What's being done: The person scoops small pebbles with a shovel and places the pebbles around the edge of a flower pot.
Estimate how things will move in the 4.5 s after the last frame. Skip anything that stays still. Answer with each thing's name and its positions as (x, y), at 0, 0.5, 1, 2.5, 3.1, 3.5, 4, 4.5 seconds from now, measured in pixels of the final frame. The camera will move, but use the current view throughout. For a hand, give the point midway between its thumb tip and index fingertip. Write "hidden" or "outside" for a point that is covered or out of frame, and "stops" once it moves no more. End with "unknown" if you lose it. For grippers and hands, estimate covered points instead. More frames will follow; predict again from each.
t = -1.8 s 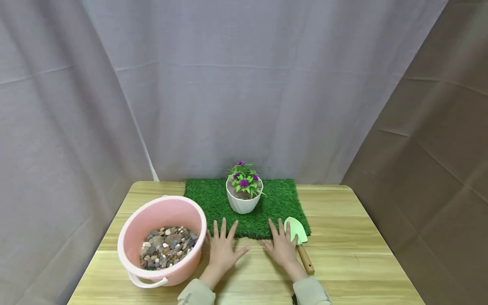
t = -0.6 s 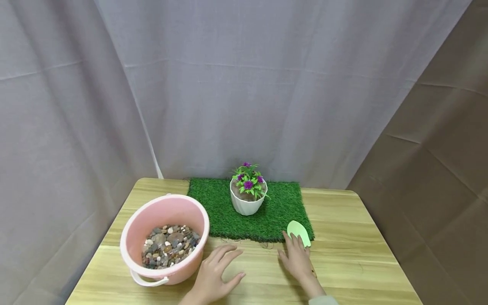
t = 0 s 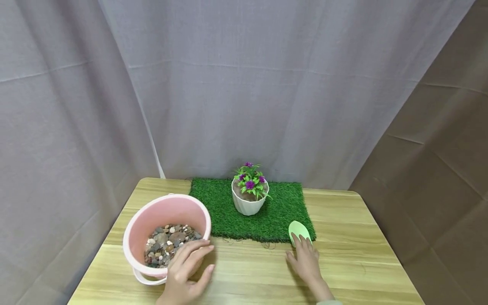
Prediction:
pink bucket of pebbles: (167, 239) (167, 239) (167, 239) (168, 238) (172, 239) (181, 240) (196, 240) (209, 241)
left hand: (221, 254) (157, 220) (137, 218) (142, 228) (146, 230) (154, 231) (171, 229) (185, 228)
right hand: (298, 241) (305, 246) stops

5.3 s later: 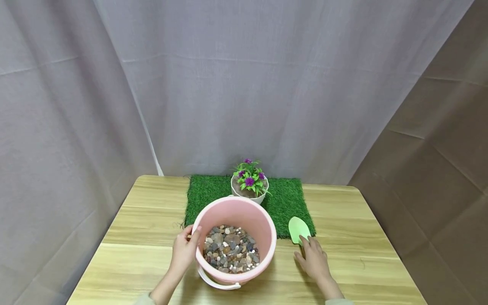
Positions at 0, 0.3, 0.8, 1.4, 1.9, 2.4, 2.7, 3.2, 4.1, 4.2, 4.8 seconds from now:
pink bucket of pebbles: (234, 241) (241, 243) (252, 244) stops
green shovel with wooden handle: (301, 237) (301, 237) (301, 237) (301, 237) (301, 237) (301, 237) (301, 237) (303, 239) (305, 237) (304, 235) (305, 218)
left hand: (209, 227) (216, 230) (227, 235) (229, 236) (222, 234) (221, 222) (227, 226) stops
right hand: (306, 243) (307, 243) (307, 244) (310, 248) (311, 248) (313, 248) (312, 250) (312, 251) (317, 245) (316, 246) (321, 229)

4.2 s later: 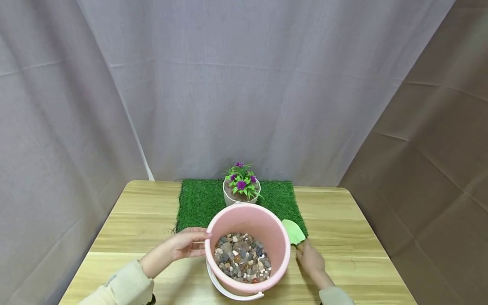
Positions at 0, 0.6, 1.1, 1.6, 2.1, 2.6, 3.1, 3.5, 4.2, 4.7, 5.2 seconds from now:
green shovel with wooden handle: (297, 237) (297, 219) (288, 205) (271, 211) (259, 224) (252, 235) (255, 246) (253, 248) (247, 254) (243, 250) (244, 244)
right hand: (308, 247) (313, 230) (307, 216) (295, 218) (285, 228) (273, 234) (273, 244) (268, 239) (264, 246) (265, 243) (268, 237)

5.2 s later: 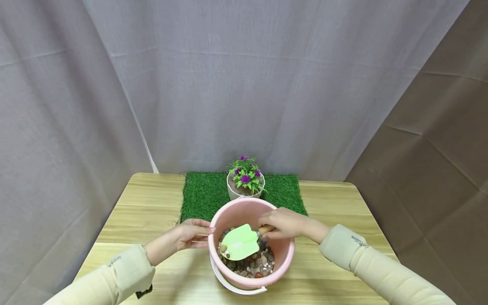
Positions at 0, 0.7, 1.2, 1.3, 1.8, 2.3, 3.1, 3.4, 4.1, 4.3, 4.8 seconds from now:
green shovel with wooden handle: (247, 239) (253, 228) (259, 218) (261, 215) (272, 196) (284, 187) (281, 187) (277, 184) (279, 180) (283, 177) (271, 183)
scoop of small brown pebbles: (225, 251) (230, 237) (236, 225) (237, 221) (250, 196) (262, 184) (262, 184) hidden hidden hidden hidden
right hand: (271, 232) (275, 222) (283, 215) (285, 212) (295, 196) (304, 189) (299, 190) (295, 186) (299, 181) (302, 177) (294, 183)

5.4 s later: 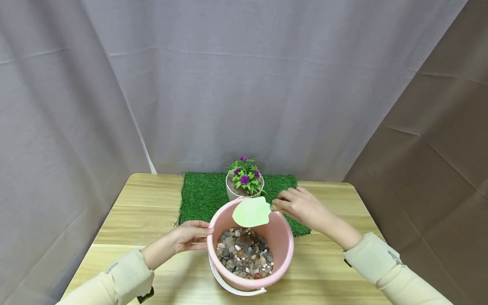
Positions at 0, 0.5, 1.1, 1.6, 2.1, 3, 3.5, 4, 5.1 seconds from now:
green shovel with wooden handle: (260, 210) (258, 228) (250, 249) (248, 248) (249, 248) (246, 249) (248, 239) (254, 224) (273, 200)
scoop of small gray pebbles: hidden hidden hidden hidden (231, 266) (228, 265) (226, 252) (232, 236) (250, 203)
right hand: (284, 208) (280, 222) (267, 236) (266, 235) (266, 237) (267, 237) (268, 229) (276, 217) (294, 197)

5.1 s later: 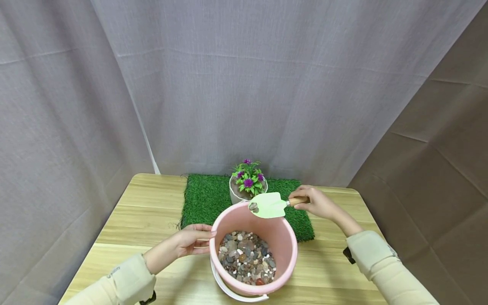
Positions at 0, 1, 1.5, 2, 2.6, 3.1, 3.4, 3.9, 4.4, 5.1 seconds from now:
green shovel with wooden handle: (277, 204) (294, 193) (292, 192) (288, 187) (286, 184) (290, 185) (290, 186) (278, 192) (266, 209) (259, 236)
scoop of small gray pebbles: (254, 207) (273, 190) (272, 188) (268, 186) hidden hidden hidden hidden hidden hidden
right hand: (299, 202) (315, 193) (313, 192) (306, 187) (303, 184) (307, 184) (309, 185) (300, 190) (288, 206) (277, 227)

